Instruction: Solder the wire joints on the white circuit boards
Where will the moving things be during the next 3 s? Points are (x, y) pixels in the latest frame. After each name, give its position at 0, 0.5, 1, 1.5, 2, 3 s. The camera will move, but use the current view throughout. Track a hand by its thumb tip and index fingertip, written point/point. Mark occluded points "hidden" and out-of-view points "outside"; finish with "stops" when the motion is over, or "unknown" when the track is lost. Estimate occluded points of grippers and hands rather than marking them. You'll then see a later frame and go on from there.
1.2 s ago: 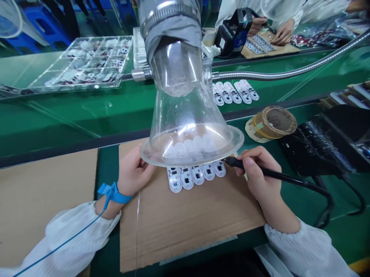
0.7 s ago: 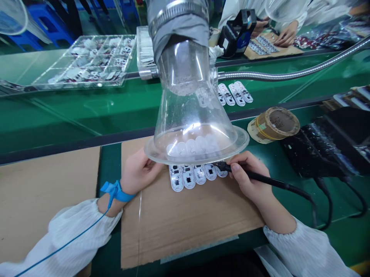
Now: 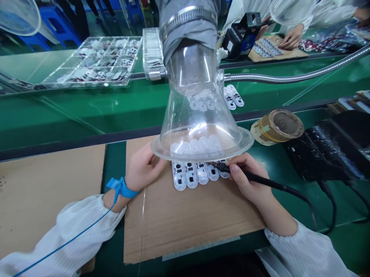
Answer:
black soldering iron: (245, 174) (252, 172) (235, 175) (232, 176) (231, 175) (222, 175)
thin silver solder wire: (143, 203) (135, 202) (138, 202) (136, 201) (132, 201) (128, 200)
left hand: (166, 154)/(166, 154) (154, 150)/(152, 156) (160, 152)/(160, 157) (159, 153)/(158, 158) (157, 152)/(155, 158) (154, 153)/(153, 156)
right hand: (228, 165)/(227, 167) (238, 160)/(237, 166) (220, 166)/(220, 168) (217, 168)/(217, 170) (216, 167)/(216, 168) (204, 169)/(206, 167)

